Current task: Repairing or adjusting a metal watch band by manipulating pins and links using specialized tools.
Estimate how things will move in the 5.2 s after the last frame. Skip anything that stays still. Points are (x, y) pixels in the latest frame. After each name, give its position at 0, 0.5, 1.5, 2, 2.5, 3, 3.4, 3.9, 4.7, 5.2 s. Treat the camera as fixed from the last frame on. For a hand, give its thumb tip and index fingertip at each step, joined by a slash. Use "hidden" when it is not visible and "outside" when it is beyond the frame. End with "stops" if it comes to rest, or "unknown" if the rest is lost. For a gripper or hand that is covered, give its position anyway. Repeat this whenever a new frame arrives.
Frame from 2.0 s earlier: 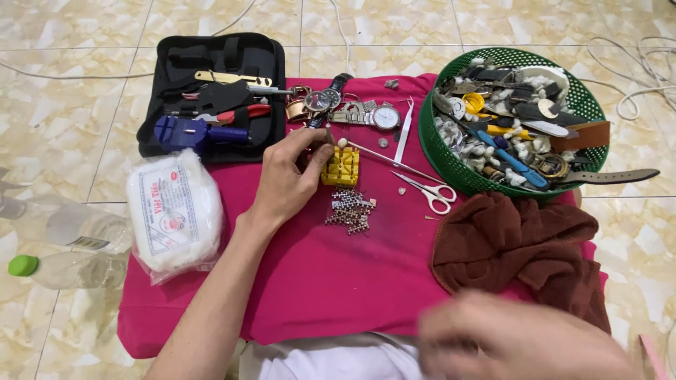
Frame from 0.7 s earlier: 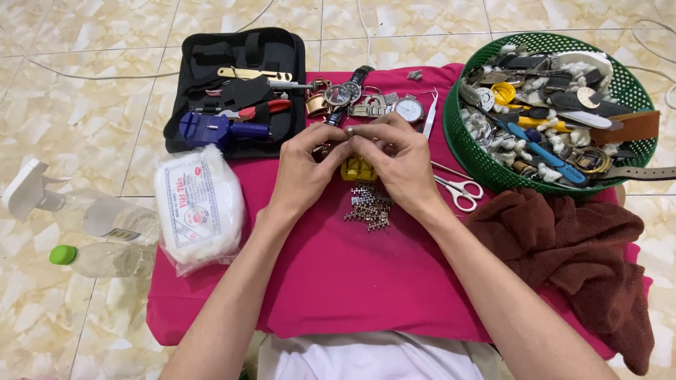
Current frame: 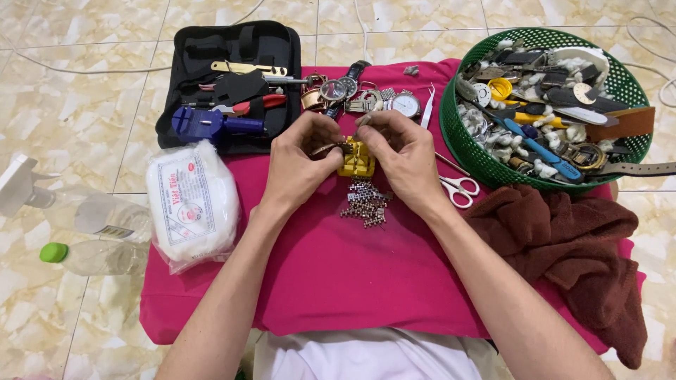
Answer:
left hand: (337, 155)/(338, 134) (338, 153)/(322, 124) (338, 151)/(324, 125) (339, 150)/(325, 126) (340, 151)/(328, 126) (334, 151)/(325, 128) (337, 150)/(329, 129) (338, 151)/(334, 135) (336, 149)/(332, 120) (335, 148)/(332, 118)
right hand: (361, 132)/(359, 126) (356, 133)/(353, 126) (359, 131)/(355, 125) (352, 138)/(352, 129) (355, 134)/(354, 126) (353, 133)/(348, 126) stops

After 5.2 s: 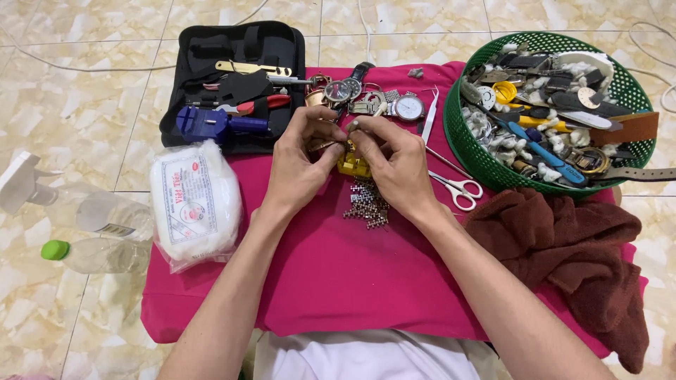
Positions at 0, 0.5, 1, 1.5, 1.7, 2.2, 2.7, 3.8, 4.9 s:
thin metal pin punch: (350, 132) (348, 124) (347, 128) (324, 110) (323, 110) (316, 106) (326, 113) stops
rectangular watch case with metal band links: (323, 146) (326, 144) (328, 144) (333, 133) (336, 136) (333, 130) (337, 137) (336, 139) (337, 145)
left hand: (339, 149)/(336, 119) (339, 149)/(336, 119) (340, 150)/(336, 120) (337, 132)/(333, 117) (336, 127)/(329, 116) (331, 118)/(325, 109) (337, 126)/(335, 115) (340, 116)/(337, 107) (330, 120)/(335, 110)
right hand: (354, 132)/(349, 126) (352, 131)/(345, 126) (350, 136)/(346, 131) (363, 144)/(359, 135) (356, 146)/(357, 141) (372, 180)/(376, 180) (348, 148)/(354, 147) (357, 169)/(357, 129) (354, 146)/(354, 141)

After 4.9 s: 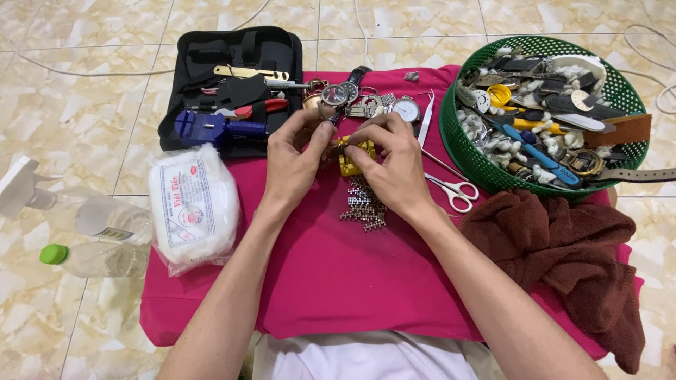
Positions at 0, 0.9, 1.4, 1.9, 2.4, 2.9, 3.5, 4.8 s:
small watchmaker's hammer: (428, 155) (428, 155) (428, 155) (398, 132) (397, 136) (401, 126) (396, 125) (395, 124)
thin metal pin punch: (323, 112) (335, 122) (340, 127) stops
left hand: (327, 124)/(332, 113) (336, 129)/(342, 125) (338, 132)/(346, 128) (342, 134)/(351, 131) (342, 135)/(352, 134) (342, 134)/(350, 134) (345, 136)/(352, 134) (346, 141)/(349, 137)
right hand: (351, 149)/(351, 144) (351, 149)/(351, 144) (352, 149)/(351, 144) (399, 143)/(399, 132) (407, 145)/(416, 144) (409, 136)/(413, 134) (411, 136)/(402, 127) (416, 137)/(406, 128)

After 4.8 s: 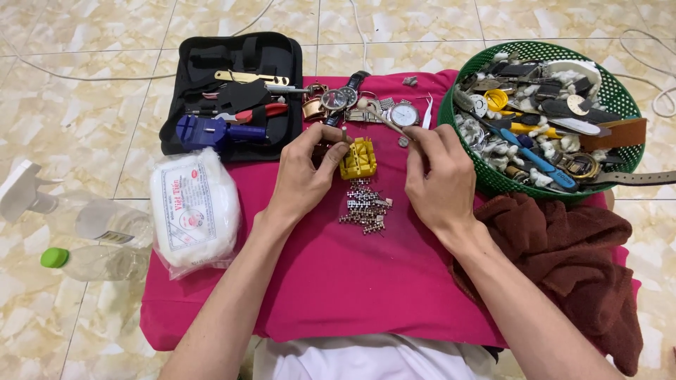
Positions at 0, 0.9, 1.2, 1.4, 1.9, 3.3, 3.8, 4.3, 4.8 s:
small watchmaker's hammer: (394, 129) (423, 170) stops
thin metal pin punch: (344, 133) (310, 113) (306, 111) (305, 112) (310, 118) (307, 114) (304, 113) (304, 113) (304, 108)
rectangular watch case with metal band links: (322, 151) (325, 142) (324, 143) (327, 142) (329, 146) (330, 159) (330, 155) (334, 152) (331, 187)
left hand: (346, 145)/(348, 141) (321, 123)/(320, 123) (316, 119)/(314, 117) (314, 118)/(314, 117) (320, 122)/(321, 124) (317, 119)/(321, 121) (311, 117)/(316, 117) (311, 118)/(316, 118) (313, 113)/(314, 114)
right hand: (415, 141)/(405, 133) (360, 163)/(374, 147) (359, 172)/(360, 147) (357, 166)/(360, 151) (371, 188)/(376, 189) (345, 160)/(352, 157) (350, 157)/(347, 145) (354, 156)/(356, 151) (347, 163)/(345, 158)

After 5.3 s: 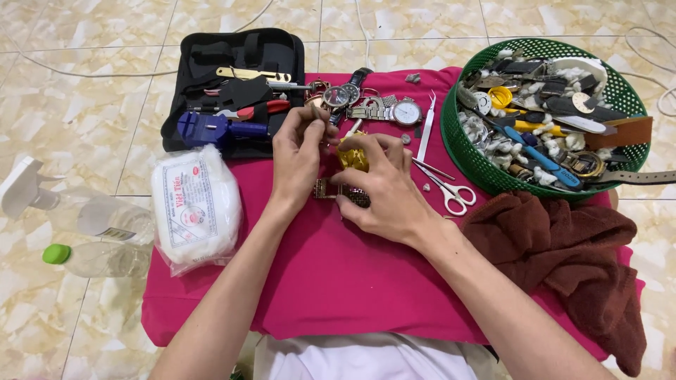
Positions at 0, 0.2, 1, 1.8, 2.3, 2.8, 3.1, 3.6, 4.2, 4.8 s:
yellow watch band holder block: (355, 154) (355, 154) (359, 161) (357, 167) stops
thin metal pin punch: (316, 114) (315, 122) (323, 111) (325, 113) (327, 114) (329, 115) (330, 118) (334, 122) (333, 142) (337, 143)
rectangular watch case with metal band links: (328, 189) (328, 178) (335, 151) stops
left hand: (319, 121)/(328, 117) (317, 132)/(327, 132) (326, 118)/(325, 124) (331, 122)/(329, 126) (332, 122)/(329, 127) (330, 125)/(328, 129) (332, 126)/(327, 130) (333, 125)/(332, 126) (334, 130)/(340, 131) (336, 133)/(342, 136)
right hand: (339, 197)/(336, 182) (339, 174)/(334, 170) (349, 180)/(341, 141) (348, 161)/(346, 152) stops

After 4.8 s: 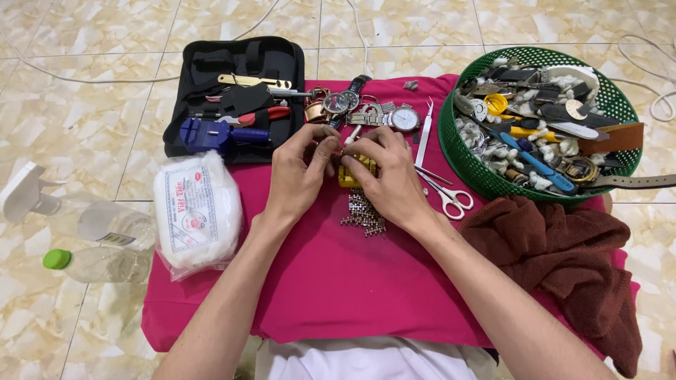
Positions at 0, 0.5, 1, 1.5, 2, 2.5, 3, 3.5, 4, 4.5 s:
small watchmaker's hammer: (421, 170) (421, 170) (421, 170) (421, 170) (421, 170) (421, 170) (421, 170) (389, 141) stops
thin metal pin punch: (335, 146) (338, 144) (338, 141) (334, 135) (328, 130) (331, 130) (337, 133) (341, 137) stops
rectangular watch case with metal band links: (337, 156) (338, 156) (339, 157) (338, 155) (335, 155) (334, 156) (318, 155) (330, 159) (336, 161) (337, 161)
left hand: (334, 136)/(340, 139) (335, 137)/(340, 140) (337, 137)/(339, 142) (335, 137)/(339, 143) (332, 131)/(341, 140) (332, 136)/(344, 137) (339, 140)/(350, 139) (340, 144)/(351, 138) stops
right hand: (347, 161)/(347, 156) (347, 160)/(347, 157) (348, 159)/(346, 156) (347, 160)/(347, 157) (346, 159)/(346, 157) (346, 160)/(346, 157) (376, 145)/(373, 140) (401, 147)/(399, 146) (410, 149)/(402, 152) (419, 146)/(412, 153)

